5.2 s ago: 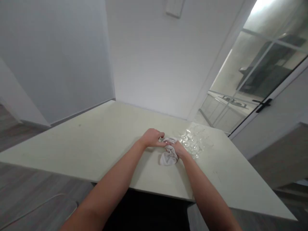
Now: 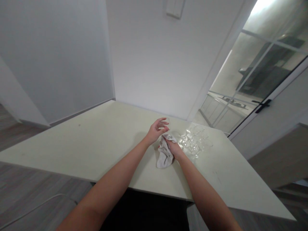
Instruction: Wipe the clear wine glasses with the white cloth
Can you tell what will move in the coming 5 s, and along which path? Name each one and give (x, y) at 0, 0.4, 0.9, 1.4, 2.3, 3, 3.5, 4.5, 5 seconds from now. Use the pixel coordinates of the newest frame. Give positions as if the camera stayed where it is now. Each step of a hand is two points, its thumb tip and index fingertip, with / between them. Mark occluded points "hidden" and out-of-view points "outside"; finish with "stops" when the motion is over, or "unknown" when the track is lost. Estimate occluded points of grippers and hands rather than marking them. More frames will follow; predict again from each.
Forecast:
white cloth: (165, 153) (165, 155) (166, 161) (166, 164) stops
clear wine glass: (163, 128) (162, 126) (164, 129) (168, 132) stops
left hand: (168, 129)/(166, 119) (168, 128)/(162, 116) (172, 132)/(167, 120) (173, 136)/(170, 125) (174, 138)/(171, 126) stops
right hand: (165, 139)/(163, 139) (163, 140)/(160, 139) (158, 149)/(156, 145) (157, 152)/(155, 147) stops

